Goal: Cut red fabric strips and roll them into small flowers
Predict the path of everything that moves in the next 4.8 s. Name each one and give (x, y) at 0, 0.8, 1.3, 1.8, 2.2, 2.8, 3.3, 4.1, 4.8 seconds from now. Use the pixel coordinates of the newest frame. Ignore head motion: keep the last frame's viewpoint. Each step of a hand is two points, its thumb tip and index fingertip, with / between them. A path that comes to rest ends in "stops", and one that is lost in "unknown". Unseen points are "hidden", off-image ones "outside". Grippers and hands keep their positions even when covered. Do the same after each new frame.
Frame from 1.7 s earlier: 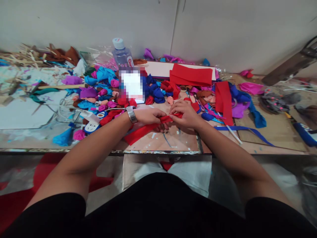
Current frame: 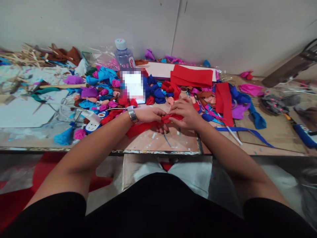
red fabric strip: (155, 124) (154, 124) (154, 122) (154, 122) (156, 124) (157, 125) (155, 125) (162, 121) (154, 128)
left hand: (165, 126)/(169, 125) (170, 121)/(171, 125) (171, 116)/(169, 123) (170, 118)/(170, 122) (173, 120)/(172, 126) (172, 121)/(165, 127) (172, 122)/(168, 128) (163, 128)/(163, 132) (138, 137)/(144, 134)
right hand: (169, 118)/(168, 117) (169, 116)/(167, 116) (170, 116)/(168, 117) (170, 114)/(169, 116) (170, 116)/(170, 117) (170, 118)/(170, 119) (172, 117)/(173, 118) (180, 111)/(181, 112) (173, 117)/(174, 118)

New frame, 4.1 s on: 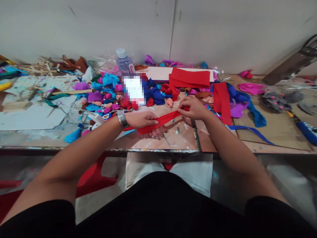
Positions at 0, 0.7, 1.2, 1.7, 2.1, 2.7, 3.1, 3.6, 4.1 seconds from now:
red fabric strip: (160, 121) (154, 128) (156, 125) (153, 126) (152, 125) (152, 124) (153, 124) (164, 116) (171, 113)
left hand: (161, 127)/(161, 131) (138, 135)/(144, 133) (169, 125)/(169, 128) (168, 122)/(167, 127) (167, 121)/(167, 125) (167, 117)/(167, 121) (167, 119)/(167, 124) (165, 115)/(163, 119) (166, 115)/(162, 120)
right hand: (178, 111)/(179, 112) (171, 117)/(173, 118) (168, 119)/(169, 121) (166, 118)/(165, 119) (166, 118)/(164, 118) (167, 119)/(165, 120) (166, 117)/(166, 118) (166, 114)/(166, 115) (167, 114)/(166, 114)

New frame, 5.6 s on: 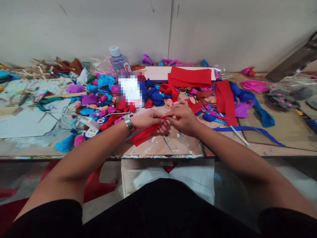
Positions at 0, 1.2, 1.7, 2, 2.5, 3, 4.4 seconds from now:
red fabric strip: (154, 129) (166, 117) (167, 117) (167, 117) (167, 117) (166, 118) (156, 125)
left hand: (169, 123)/(167, 126) (167, 119)/(163, 124) (167, 119)/(164, 125) (166, 119)/(163, 124) (167, 119)/(165, 124) (166, 118)/(165, 124) (170, 116)/(167, 124)

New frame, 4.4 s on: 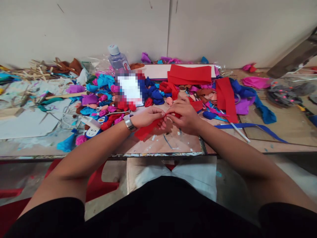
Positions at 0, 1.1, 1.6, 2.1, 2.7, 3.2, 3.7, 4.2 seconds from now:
red fabric strip: (156, 124) (165, 116) (163, 119) (157, 124) (161, 120) (166, 114) stops

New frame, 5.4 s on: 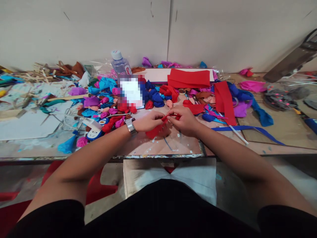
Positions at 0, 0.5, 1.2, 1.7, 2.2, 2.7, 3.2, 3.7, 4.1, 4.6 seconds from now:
red fabric strip: (162, 124) (159, 125) (167, 116) (167, 116) (166, 118) (165, 120) (162, 124) (161, 122) (167, 116) (168, 116)
left hand: (164, 122)/(166, 125) (165, 121)/(166, 123) (166, 116)/(164, 121) (166, 117)/(165, 119) (164, 117)/(164, 122) (167, 119)/(164, 125) (168, 122)/(166, 126) (169, 116)/(165, 122) (167, 117)/(165, 119) (166, 116)/(165, 119)

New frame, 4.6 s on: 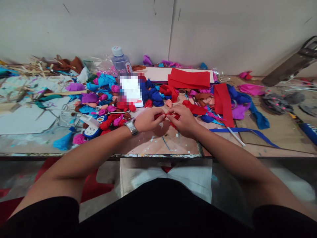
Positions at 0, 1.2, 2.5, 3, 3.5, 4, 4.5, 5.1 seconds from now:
left hand: (165, 116)/(165, 119) (159, 120)/(160, 122) (168, 118)/(164, 124) (170, 115)/(164, 121) (167, 116)/(165, 117) (167, 116)/(166, 117) (166, 110)/(164, 115) (165, 110)/(166, 109)

